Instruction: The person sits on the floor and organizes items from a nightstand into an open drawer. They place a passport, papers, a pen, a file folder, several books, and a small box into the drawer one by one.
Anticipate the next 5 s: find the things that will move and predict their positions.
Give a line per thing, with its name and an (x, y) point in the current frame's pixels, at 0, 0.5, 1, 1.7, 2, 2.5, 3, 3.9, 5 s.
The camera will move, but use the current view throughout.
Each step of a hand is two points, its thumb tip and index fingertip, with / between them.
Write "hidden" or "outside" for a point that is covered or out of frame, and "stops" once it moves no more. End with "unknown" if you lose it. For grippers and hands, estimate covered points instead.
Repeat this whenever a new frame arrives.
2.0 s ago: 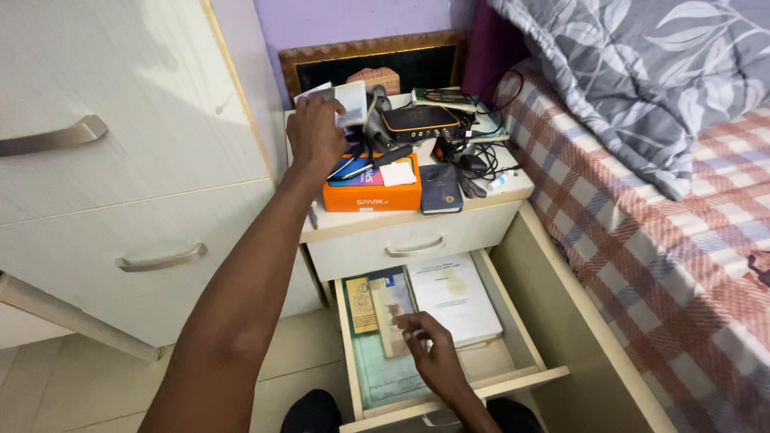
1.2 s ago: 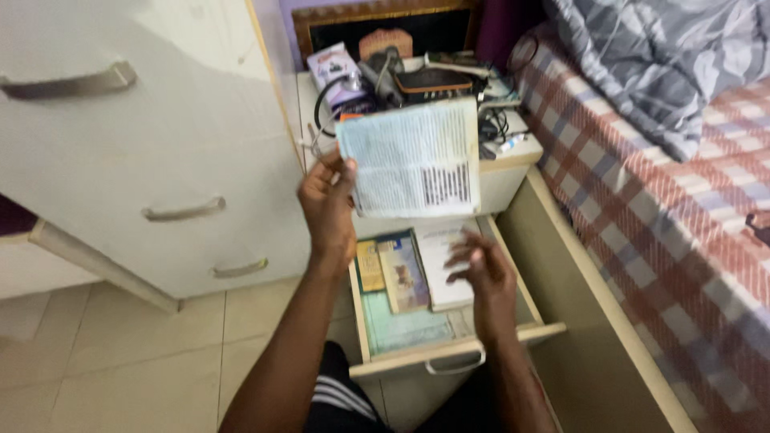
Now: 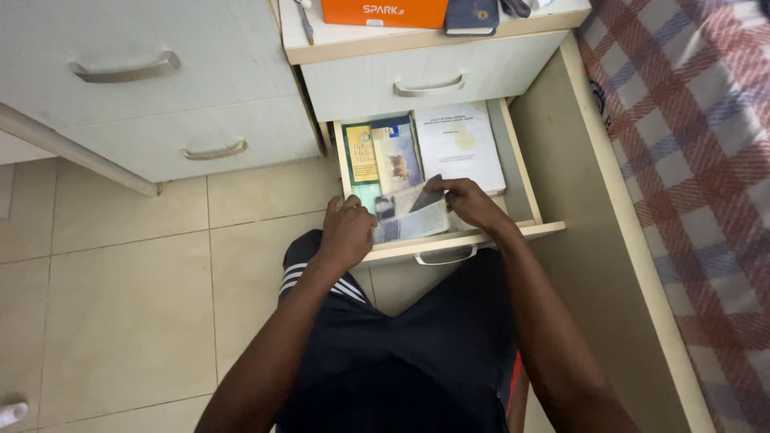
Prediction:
left hand: (366, 229)/(375, 226) (386, 232)/(389, 212) (398, 232)/(395, 207) (401, 225)/(391, 213) (403, 225)/(395, 210) (402, 224)/(394, 211) (424, 191)/(427, 179) outside outside
right hand: (451, 202)/(427, 190) (437, 213)/(413, 201) (434, 208)/(413, 190) (431, 202)/(423, 189) (424, 200)/(425, 185) (422, 201)/(422, 188) (460, 165)/(453, 158) outside outside

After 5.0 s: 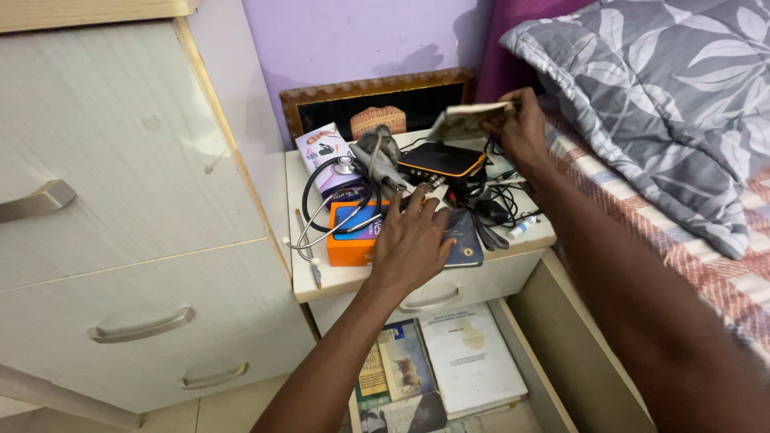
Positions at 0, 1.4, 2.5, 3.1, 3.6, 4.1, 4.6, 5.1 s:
green spiral notebook: (469, 120) (452, 393) (454, 408) (430, 407) (445, 420) outside outside outside
left hand: (453, 242)/(440, 215) (423, 415)/(419, 384) (432, 428)/(410, 384) (402, 415)/(394, 389) (412, 404)/(425, 384) outside outside outside
right hand: (506, 103)/(502, 102) outside/(528, 381) (480, 417)/(477, 396) outside/(449, 429) (508, 422)/(501, 402) (466, 413)/(465, 383) (454, 429)/(448, 385) outside/(446, 387)

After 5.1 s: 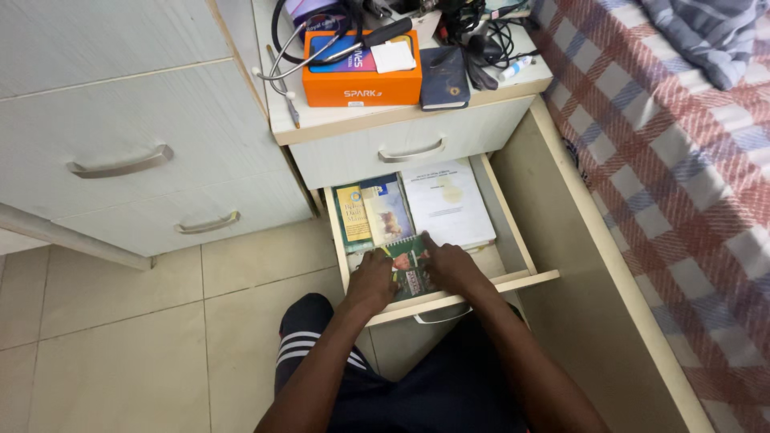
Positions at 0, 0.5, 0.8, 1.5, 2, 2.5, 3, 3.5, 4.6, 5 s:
green spiral notebook: (403, 268) (402, 269) (404, 270) (415, 287) stops
small navy blue book: (444, 78) (444, 78) (444, 78) (444, 88) (452, 95) (463, 169) (478, 233) (467, 264) stops
left hand: (397, 289)/(391, 269) (396, 287)/(391, 270) (398, 286)/(394, 269) (406, 265)/(406, 251) (410, 259)/(410, 245) (417, 225)/(411, 202) (433, 242)/(434, 231) (458, 265)/(452, 271) (467, 277)/(448, 272) (469, 279)/(452, 271)
right hand: (429, 271)/(426, 231) (425, 263)/(427, 230) (426, 248)/(436, 227) (467, 102)/(469, 103) (474, 105)/(468, 109) (491, 175)/(490, 169) (498, 214)/(492, 208) (485, 247)/(479, 240) (484, 266)/(483, 256) (482, 254)/(482, 250)

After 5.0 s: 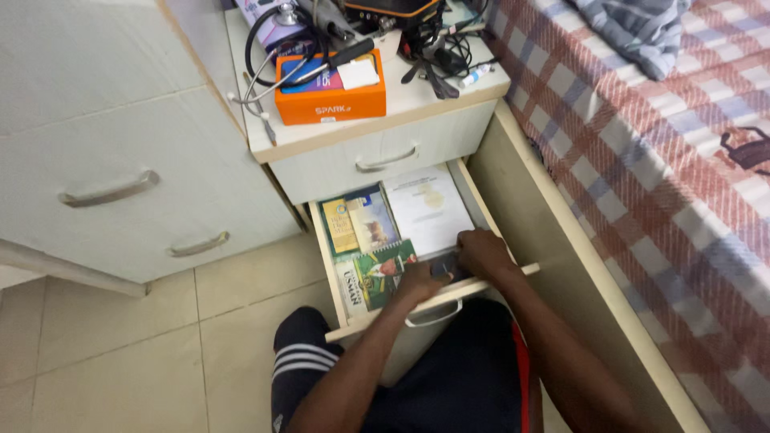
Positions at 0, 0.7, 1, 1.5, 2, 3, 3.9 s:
blue Problem Solving book: (464, 17) (454, 5) (454, 4) outside outside (381, 227) (392, 249)
left hand: (451, 277)/(437, 271) (429, 233)/(431, 222) (397, 181)/(399, 169) (402, 232)/(407, 224) (399, 227)/(403, 217) (366, 244)/(348, 223) (372, 254)/(364, 227)
right hand: (462, 251)/(462, 248) (471, 25)/(492, 8) (473, 15)/(483, 3) outside outside (425, 251)/(422, 239) (434, 237)/(420, 231)

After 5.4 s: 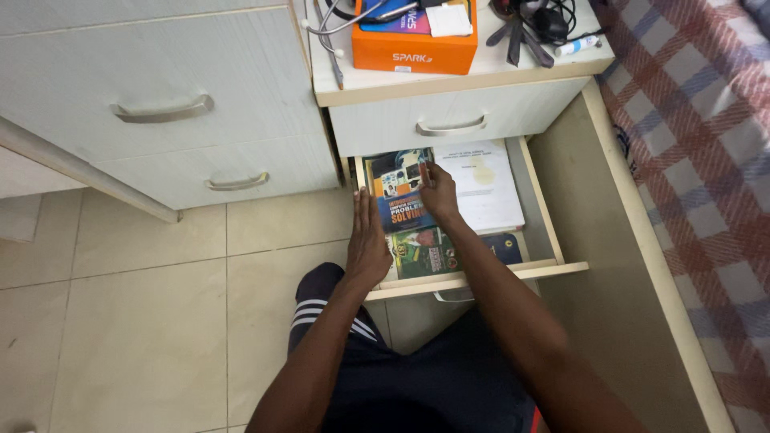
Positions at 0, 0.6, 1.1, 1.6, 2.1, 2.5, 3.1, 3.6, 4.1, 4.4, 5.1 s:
small white paper packet: (448, 20) (448, 20) (448, 20) (448, 20) (448, 20) (448, 20) (448, 20) (448, 20) (450, 23) (478, 43) (441, 227)
left hand: (381, 244)/(370, 193) (381, 245)/(373, 193) (384, 242)/(373, 195) (427, 249)/(415, 214) (426, 257)/(428, 232) (427, 255)/(424, 243) (430, 261)/(421, 256) (430, 261)/(422, 256) (428, 261)/(421, 254) (426, 252)/(425, 244) (380, 217)/(375, 187)
right hand: (424, 183)/(427, 162) (415, 185)/(415, 158) (417, 180)/(423, 158) (446, 233)/(444, 219) (476, 199)/(468, 182) outside (463, 25)/(479, 10) (412, 93)/(432, 15) (441, 79)/(438, 30) (489, 60)/(474, 44) (441, 236)/(437, 219)

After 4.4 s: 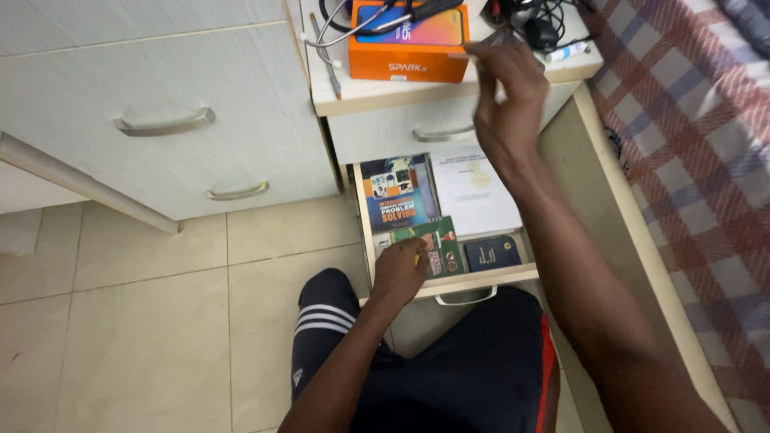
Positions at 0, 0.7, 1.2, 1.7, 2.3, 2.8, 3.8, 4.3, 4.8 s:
small white paper packet: (472, 51) (440, 231) (402, 257) (392, 274) stops
black-handled screwdriver: (427, 11) (427, 11) (427, 11) (427, 11) (427, 11) (427, 11) (438, 149) (431, 205) (428, 189)
left hand: (425, 256)/(424, 247) (379, 222)/(374, 193) (374, 220)/(354, 197) (371, 218)/(357, 195) (371, 216)/(355, 193) (393, 218)/(386, 189) (403, 185)/(422, 177) (432, 188)/(426, 169) (424, 186)/(418, 164)
right hand: (482, 66)/(467, 51) (440, 239)/(436, 223) (405, 251)/(403, 245) (403, 269)/(395, 260) (396, 269)/(388, 257) (432, 152)/(427, 154) (435, 162)/(437, 158) (435, 240)/(428, 243) (433, 215)/(434, 215)

